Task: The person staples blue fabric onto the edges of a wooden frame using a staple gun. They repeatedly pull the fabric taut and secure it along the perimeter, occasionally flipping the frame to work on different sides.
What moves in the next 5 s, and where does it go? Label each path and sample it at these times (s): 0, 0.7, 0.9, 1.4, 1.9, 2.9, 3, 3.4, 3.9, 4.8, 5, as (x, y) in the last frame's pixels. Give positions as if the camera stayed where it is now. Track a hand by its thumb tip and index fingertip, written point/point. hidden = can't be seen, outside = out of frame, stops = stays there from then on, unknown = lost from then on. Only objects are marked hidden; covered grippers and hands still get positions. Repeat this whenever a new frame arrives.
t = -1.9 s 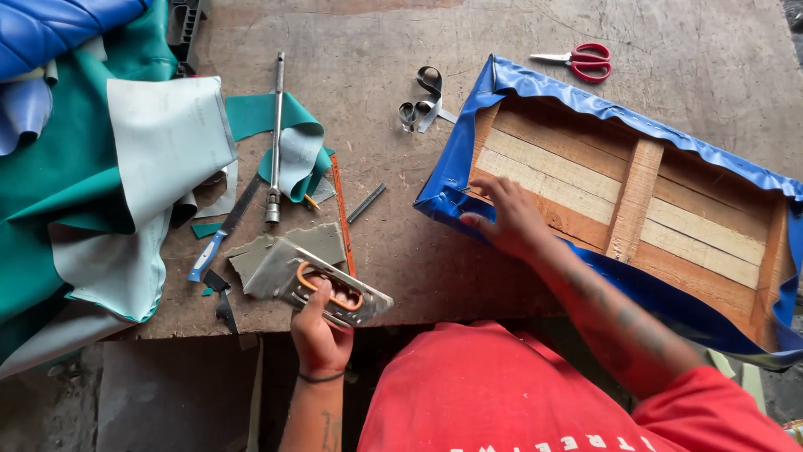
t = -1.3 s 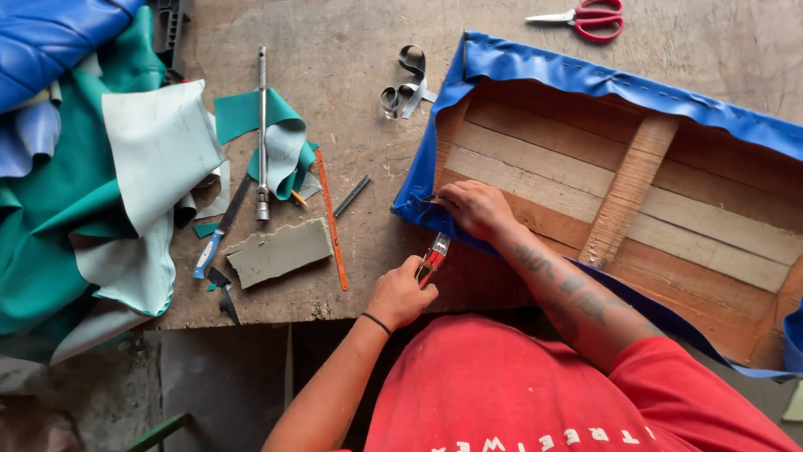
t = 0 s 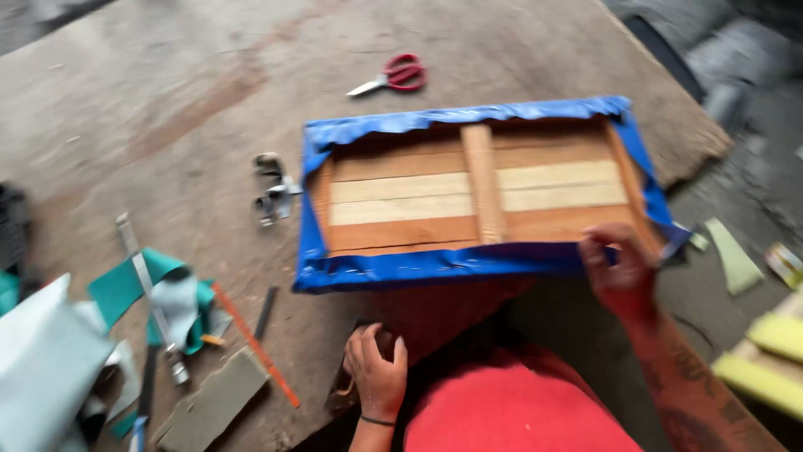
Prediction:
wooden seat frame covered in blue vinyl: (483, 191) (503, 187) (521, 183) (493, 131) (484, 124) (504, 87) (501, 87) (508, 111) (482, 198) (485, 177) (492, 176)
metal staple gun: (351, 374) (379, 367) (379, 367) (379, 367) (379, 367) (379, 367) (379, 367) (379, 367) (369, 364) (404, 326) (416, 337)
left hand: (398, 343)/(380, 328) (575, 263)/(571, 259) (576, 225)/(573, 226) (630, 89)/(602, 101) (628, 78)/(593, 85) (519, 33)/(492, 2) (585, 26)/(535, 6) (722, 308)/(718, 274) (393, 379)/(352, 364) (433, 308)/(404, 296) (578, 202)/(587, 183)
right hand: (590, 244)/(591, 237) (665, 255)/(673, 250) (707, 218)/(707, 239) (704, 128)/(683, 88) (653, 81)/(683, 103) (652, 30)/(643, 59) (650, 29)/(647, 59) (657, 66)/(689, 90) (620, 195)/(650, 215) (637, 133)/(647, 156) (649, 137)/(665, 159)

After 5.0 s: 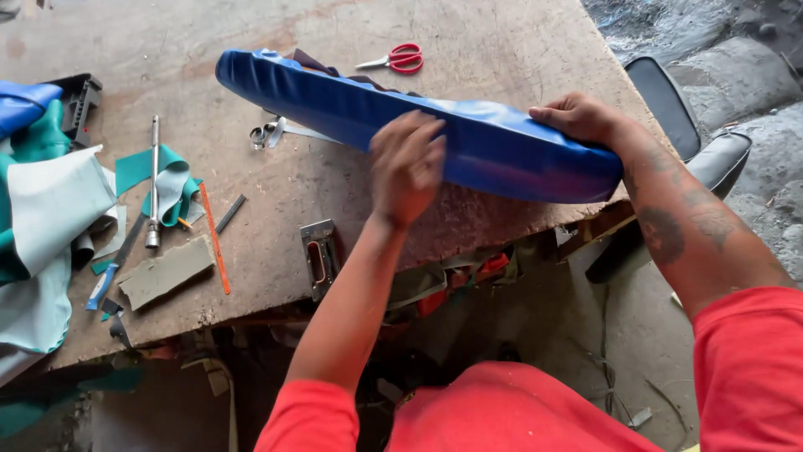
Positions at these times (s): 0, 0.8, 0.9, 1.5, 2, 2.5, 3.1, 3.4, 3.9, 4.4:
wooden seat frame covered in blue vinyl: (414, 132) (426, 146) (414, 146) (399, 106) (427, 88) (440, 92) (443, 95) (432, 86) (411, 91) (398, 134)
left hand: (439, 140)/(440, 120) (532, 160)/(536, 159) (517, 165)/(517, 169) (502, 88)/(486, 92) (519, 131)/(491, 94) (276, 159)/(232, 192) (360, 96)/(321, 118) (467, 60)/(444, 39) (357, 48)/(351, 46) (361, 278)/(332, 263)
right hand: (527, 111)/(541, 136) (535, 181)/(553, 169) (520, 183)/(534, 182) (515, 101)/(524, 124) (521, 73)/(530, 94) (529, 73)/(537, 91) (518, 75)/(522, 88) (508, 97)/(514, 116) (494, 107)/(496, 130) (455, 182)/(468, 201)

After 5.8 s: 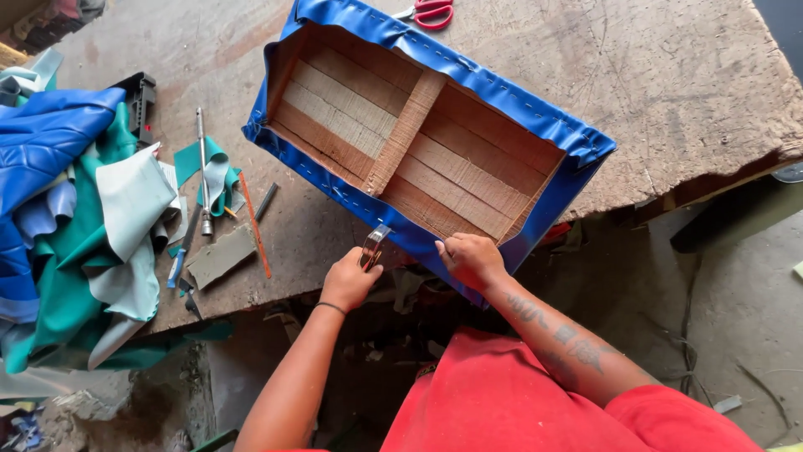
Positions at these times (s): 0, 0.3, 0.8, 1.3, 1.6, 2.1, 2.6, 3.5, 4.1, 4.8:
metal staple gun: (374, 246) (374, 248) (396, 267) (420, 278) (416, 286) (428, 285) (441, 292) (453, 301) (467, 311) (475, 331)
left hand: (381, 269)/(372, 266) (378, 279)/(377, 262) (400, 289)/(395, 281) (421, 296)/(413, 298) (412, 315)/(414, 303) (432, 310)/(423, 301) (440, 311)/(434, 309) (456, 319)/(451, 318) (465, 330)/(462, 325) (468, 358)/(464, 340)

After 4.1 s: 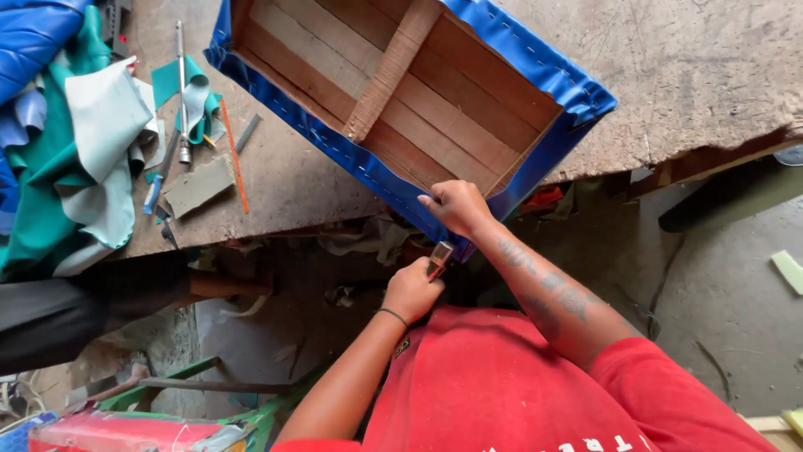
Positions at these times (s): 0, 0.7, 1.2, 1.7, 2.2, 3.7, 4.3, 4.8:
wooden seat frame covered in blue vinyl: (397, 75) (391, 79) (396, 79) (390, 79) (386, 68) (325, 103) (353, 90) (385, 83)
metal staple gun: (438, 261) (443, 281) (448, 270) (451, 269) (348, 314) (230, 192) (245, 237) (281, 232)
left hand: (435, 281)/(433, 276) (435, 308)/(434, 291) (453, 295)/(444, 289) (450, 289)/(443, 284) (359, 327)/(360, 330) (232, 188)/(222, 185) (250, 233)/(258, 233) (286, 250)/(279, 249)
right hand: (420, 198)/(439, 206) (419, 199)/(439, 203) (417, 193)/(436, 198) (417, 197)/(436, 204) (497, 224)/(465, 174) (312, 207)/(333, 219) stops

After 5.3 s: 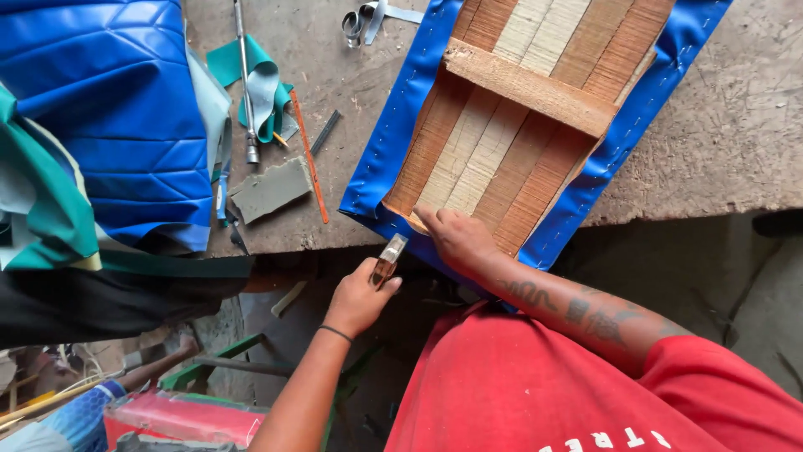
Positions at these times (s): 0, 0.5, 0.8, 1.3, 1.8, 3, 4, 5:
wooden seat frame covered in blue vinyl: (529, 90) (524, 93) (524, 93) (526, 91) (524, 90) (528, 92) (582, 107) (598, 96)
metal staple gun: (389, 260) (412, 271) (413, 269) (431, 285) (435, 284) (469, 314) (337, 271) (310, 221)
left hand: (398, 282)/(386, 277) (418, 290)/(408, 293) (416, 289)/(410, 294) (432, 305)/(423, 307) (435, 304)/(428, 306) (467, 332)/(460, 329) (351, 278)/(351, 282) (411, 205)/(437, 186)
right hand: (430, 230)/(420, 212) (431, 229)/(416, 211) (433, 227)/(418, 210) (430, 220)/(419, 206) (431, 213)/(422, 202) (441, 229)/(428, 218) (739, 276)/(693, 266) (460, 273)/(452, 215)

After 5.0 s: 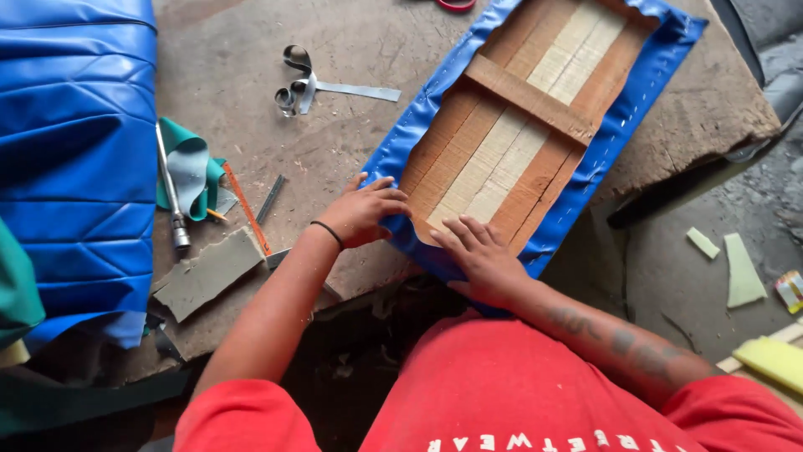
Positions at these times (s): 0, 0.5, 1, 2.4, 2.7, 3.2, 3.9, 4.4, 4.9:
wooden seat frame covered in blue vinyl: (529, 113) (513, 109) (500, 108) (534, 113) (532, 112) (528, 115) (533, 117) (543, 112) (544, 102)
metal staple gun: (286, 266) (286, 266) (286, 266) (465, 287) (487, 294) (506, 303) (527, 310) (531, 311) (437, 338)
left hand: (389, 239)/(410, 215) (434, 240)/(428, 236) (433, 228)/(422, 226) (450, 315)/(441, 315) (478, 320)/(461, 318) (492, 328)/(481, 331) (512, 340)/(498, 333) (516, 337)/(503, 337) (434, 356)/(425, 362)
right hand: (454, 289)/(436, 234) (452, 256)/(468, 258) (444, 248)/(471, 250) (460, 246)/(446, 225) (460, 244)/(444, 226) (460, 245)/(446, 233) (465, 245)/(454, 236) (474, 240)/(462, 233) (434, 262)/(430, 232)

